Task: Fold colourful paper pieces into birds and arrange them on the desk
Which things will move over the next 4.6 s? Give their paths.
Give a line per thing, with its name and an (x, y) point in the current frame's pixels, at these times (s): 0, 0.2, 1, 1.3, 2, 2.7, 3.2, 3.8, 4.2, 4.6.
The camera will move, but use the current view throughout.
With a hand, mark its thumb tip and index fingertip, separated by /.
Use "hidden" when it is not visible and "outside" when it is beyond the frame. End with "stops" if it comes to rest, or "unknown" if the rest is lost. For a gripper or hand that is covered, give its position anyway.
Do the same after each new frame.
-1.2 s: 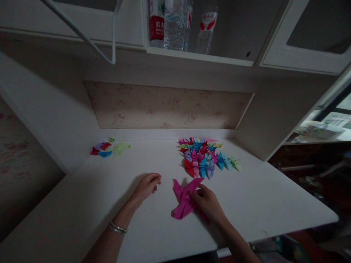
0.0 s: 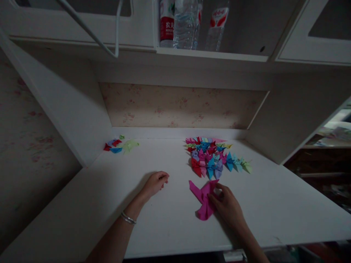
small blue origami piece: (116, 150) (116, 150) (116, 150) (116, 150) (116, 150) (116, 150) (121, 153) (126, 155) (130, 158) (154, 167)
left hand: (168, 177)/(170, 179) (168, 177)/(170, 179) (168, 177)/(170, 180) (169, 178)/(170, 179) (169, 178)/(170, 180) (147, 164)/(149, 164) unknown
right hand: (211, 194)/(214, 186) (211, 194)/(214, 186) (211, 194)/(214, 187) (212, 194)/(212, 186) (214, 191)/(213, 187) (223, 190)/(221, 190) (220, 188)/(218, 190) (218, 190)/(216, 190) stops

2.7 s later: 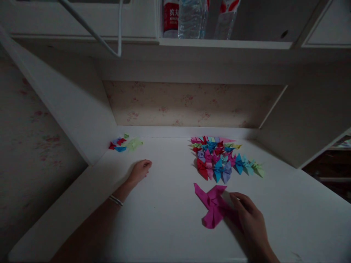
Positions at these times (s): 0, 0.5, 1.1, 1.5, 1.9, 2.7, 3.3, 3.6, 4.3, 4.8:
small blue origami piece: (121, 149) (125, 152) (130, 155) (134, 157) (157, 168) (186, 180) (190, 183) (190, 182) (226, 159) (242, 148)
right hand: (232, 196)/(229, 195) (228, 194)/(226, 195) (225, 195)/(223, 195) (226, 194)/(224, 194) (226, 197)/(224, 197) (192, 178)/(190, 181) (199, 180)/(198, 176) (199, 179)/(199, 176) (201, 177)/(199, 176) (201, 172)/(198, 174)

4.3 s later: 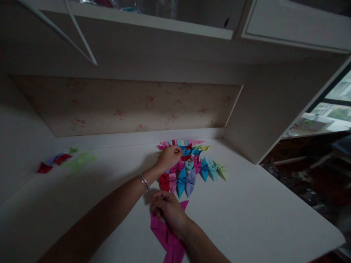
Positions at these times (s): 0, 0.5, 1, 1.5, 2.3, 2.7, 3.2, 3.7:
small blue origami piece: (189, 168) (207, 152) (206, 152) stops
left hand: (181, 152)/(183, 154) (203, 148)/(203, 149) (205, 152)/(202, 149) (169, 158)/(168, 162) (123, 200)/(121, 206) stops
right hand: (153, 201)/(153, 200) (148, 198)/(146, 201) (146, 202)/(143, 201) (146, 211)/(145, 212) (140, 213)/(142, 217) stops

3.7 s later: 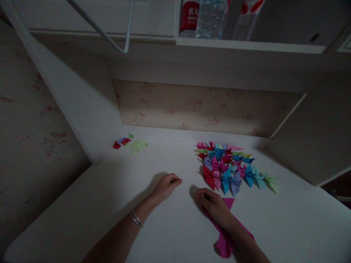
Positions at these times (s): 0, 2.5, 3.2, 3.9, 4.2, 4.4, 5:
small red origami piece: (117, 145) (129, 155) (188, 186) (185, 181) (186, 180) (186, 181) (188, 184)
right hand: (198, 195)/(197, 199) (133, 155)/(132, 154) (196, 186)/(195, 187) (194, 182)/(195, 180) (194, 184)/(194, 179) (194, 183)/(190, 183) (197, 185)/(194, 186)

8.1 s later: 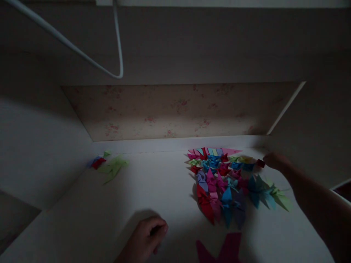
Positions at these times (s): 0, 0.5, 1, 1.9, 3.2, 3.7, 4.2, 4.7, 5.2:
small red origami piece: (98, 163) (98, 163) (98, 163) (98, 163) (98, 161) (115, 170) (138, 184) (169, 230) (161, 234)
left hand: (168, 226)/(165, 238) (167, 224)/(165, 237) (165, 233)/(166, 241) (155, 252)/(169, 246) (99, 170)/(101, 170) unknown

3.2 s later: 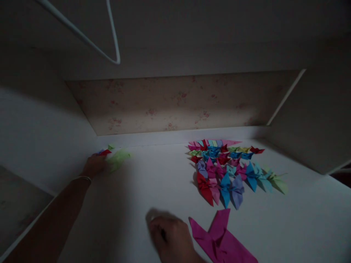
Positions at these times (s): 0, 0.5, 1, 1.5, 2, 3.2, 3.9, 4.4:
small red origami piece: (104, 153) (120, 161) (142, 171) (172, 208) (165, 211) (180, 202) (252, 156) (251, 160)
right hand: (157, 229)/(149, 231) (158, 231)/(148, 233) (164, 214)/(162, 210) (170, 213)/(166, 207) (174, 211)/(171, 209) (230, 210)/(223, 211) (241, 212)/(235, 218) (238, 210)/(231, 215)

